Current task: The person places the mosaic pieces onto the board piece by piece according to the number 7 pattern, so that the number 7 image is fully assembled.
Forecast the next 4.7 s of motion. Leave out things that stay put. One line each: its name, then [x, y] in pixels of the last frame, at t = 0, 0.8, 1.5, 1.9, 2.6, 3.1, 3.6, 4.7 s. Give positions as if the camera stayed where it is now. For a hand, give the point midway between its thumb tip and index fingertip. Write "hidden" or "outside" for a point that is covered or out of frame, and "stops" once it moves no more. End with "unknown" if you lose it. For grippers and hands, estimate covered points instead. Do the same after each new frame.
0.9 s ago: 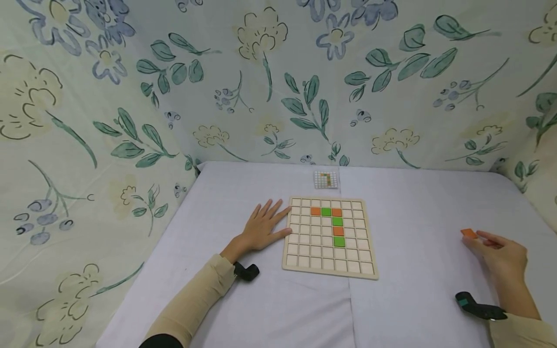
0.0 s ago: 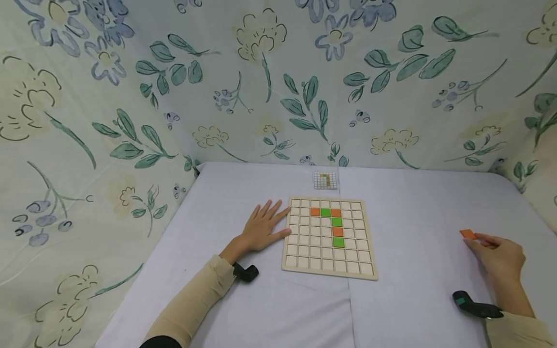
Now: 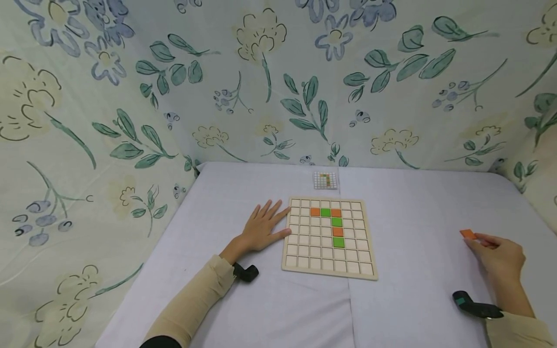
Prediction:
orange square mosaic tile: [467, 234] [467, 229] [438, 222] [420, 222] [395, 227] [376, 235] [365, 241] [343, 251]
right hand: [482, 240] [479, 235] [445, 227] [431, 227] [404, 231] [384, 237] [373, 243] [350, 252]

